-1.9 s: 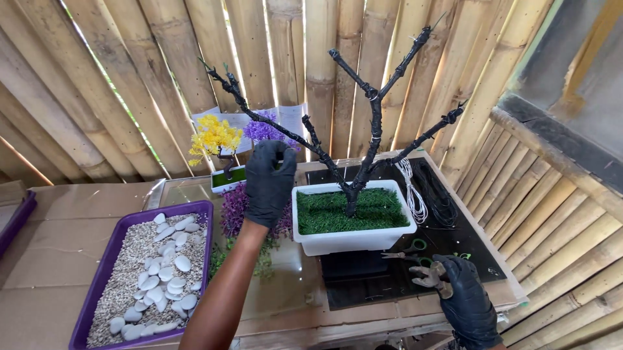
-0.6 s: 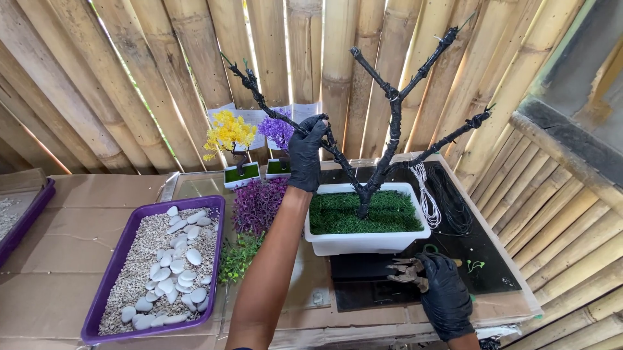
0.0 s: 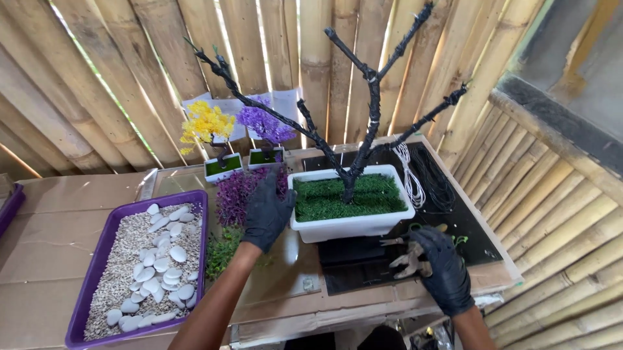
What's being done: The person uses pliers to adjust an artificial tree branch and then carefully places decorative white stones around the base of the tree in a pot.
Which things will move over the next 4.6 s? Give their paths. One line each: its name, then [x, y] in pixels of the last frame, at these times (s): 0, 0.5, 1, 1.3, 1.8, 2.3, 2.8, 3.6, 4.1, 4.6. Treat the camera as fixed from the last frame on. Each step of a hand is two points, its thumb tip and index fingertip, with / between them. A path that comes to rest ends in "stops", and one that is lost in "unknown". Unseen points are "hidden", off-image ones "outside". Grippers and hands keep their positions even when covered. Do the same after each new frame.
green and yellow handled pliers: [417, 261] [493, 216] [473, 220] [460, 221] [453, 213] [459, 230] stops
left hand: [293, 190]/[276, 165] [295, 197]/[289, 182] [299, 197]/[293, 180] [299, 197]/[292, 181] [298, 196]/[290, 182] [294, 198]/[291, 183] [299, 195]/[297, 180] [346, 213]/[332, 187] [334, 218]/[313, 191] [345, 209]/[333, 185]
right hand: [419, 255]/[413, 235] [475, 222]/[497, 221] [459, 235]/[483, 225] [449, 237]/[467, 219] [437, 238]/[441, 238] [476, 216]/[472, 219] [442, 199]/[441, 192] [355, 212]/[356, 186] [362, 210]/[367, 196] [361, 206]/[365, 193]

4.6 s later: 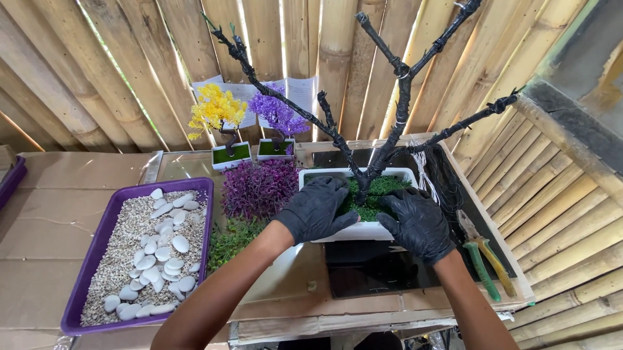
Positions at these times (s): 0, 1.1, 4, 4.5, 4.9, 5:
purple tray of gravel and stones: [144, 254] [147, 255] [221, 311] [331, 307] [346, 290] [330, 277]
left hand: [357, 216]/[345, 188] [75, 293]/[76, 299] unknown
right hand: [374, 214]/[379, 200] [288, 287]/[283, 273] [322, 275]/[318, 280] [395, 250]/[389, 245] [398, 230]/[393, 234] [382, 219]/[377, 221]

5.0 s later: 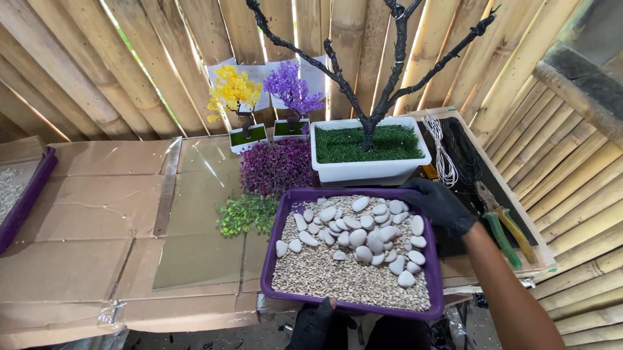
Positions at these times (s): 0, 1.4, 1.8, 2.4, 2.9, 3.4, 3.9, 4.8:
white pot with black artificial tree: [368, 151] [368, 151] [368, 151] [368, 151] [347, 129] [358, 138] [370, 139] [367, 148]
pile of white stones: [366, 234] [364, 214] [367, 215] [360, 220] stops
left hand: [331, 297]/[331, 290] [369, 239]/[374, 214] [360, 226]/[359, 213] [355, 213]/[354, 205] [332, 177]/[333, 167] [324, 170]/[325, 160] stops
right hand: [404, 193]/[398, 195] [365, 233]/[367, 222] [374, 219]/[376, 202] [362, 209]/[364, 196] [395, 166]/[399, 155] [389, 166]/[396, 161] [392, 164]/[397, 158] [383, 180]/[395, 167]

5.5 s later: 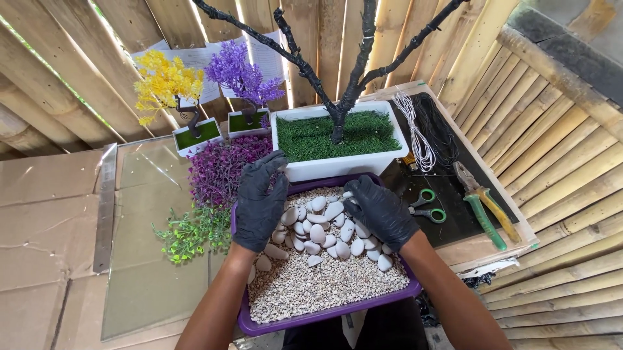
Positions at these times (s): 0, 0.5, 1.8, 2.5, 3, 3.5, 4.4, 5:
oval white stone: [347, 197] [388, 127] hidden [376, 115] stops
right hand: [343, 202]/[344, 188] [377, 135]/[372, 125] [376, 118]/[379, 109] [375, 114]/[380, 107] [376, 112]/[383, 105] [378, 124]/[384, 115] [374, 113]/[378, 108] [378, 124]/[380, 107]

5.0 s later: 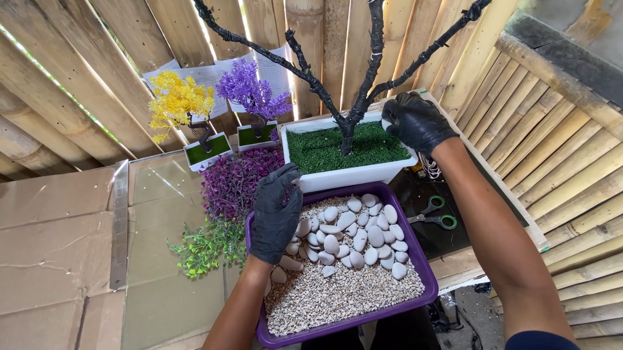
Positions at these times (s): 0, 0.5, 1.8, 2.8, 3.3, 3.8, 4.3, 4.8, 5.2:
pile of white stones: [351, 232] [351, 232] [349, 233] [349, 235] [350, 236] [346, 237] [341, 254] [343, 257] [337, 267]
left hand: [299, 186]/[298, 168] [299, 187]/[300, 171] [329, 217]/[327, 208] [325, 208]/[327, 207] [330, 212]/[324, 214] [316, 196]/[316, 200] [321, 257]/[324, 242] [320, 263]/[317, 246] [322, 249]/[308, 242]
right hand: [385, 131]/[387, 114] [382, 130]/[386, 124] [368, 243]/[368, 229] [374, 228]/[370, 224] [376, 224]/[371, 221] [376, 225]/[375, 219] [345, 282]/[350, 270] [361, 229]/[356, 207] [330, 244]/[332, 225]

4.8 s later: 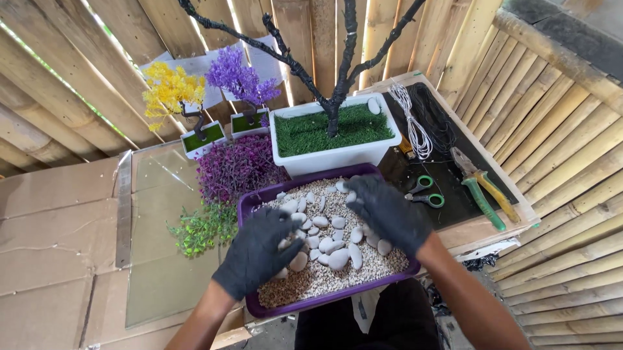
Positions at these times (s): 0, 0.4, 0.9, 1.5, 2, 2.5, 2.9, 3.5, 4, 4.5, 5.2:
pile of white stones: [326, 235] [324, 246] [324, 245] [327, 243] [323, 243] [322, 246] [320, 255] [327, 254] [329, 253] [325, 257] [302, 256]
left hand: [305, 241]/[302, 226] [309, 229]/[297, 224] [308, 225]/[290, 221] [307, 224]/[306, 215] [301, 223]/[300, 203] [313, 235]/[313, 214] [314, 241]/[323, 218] [319, 250]/[318, 229] [314, 241]/[313, 225] [317, 250]/[326, 226] [280, 216]/[282, 209]
right hand: [346, 209]/[342, 189] [318, 226]/[321, 208] [301, 201]/[309, 206] [338, 199]/[341, 188] [330, 227]/[320, 218] [338, 232]/[335, 225] [337, 233]/[319, 217] [340, 221]/[342, 228] [367, 240]/[362, 227] [345, 242]/[343, 246] [324, 233]/[323, 235]

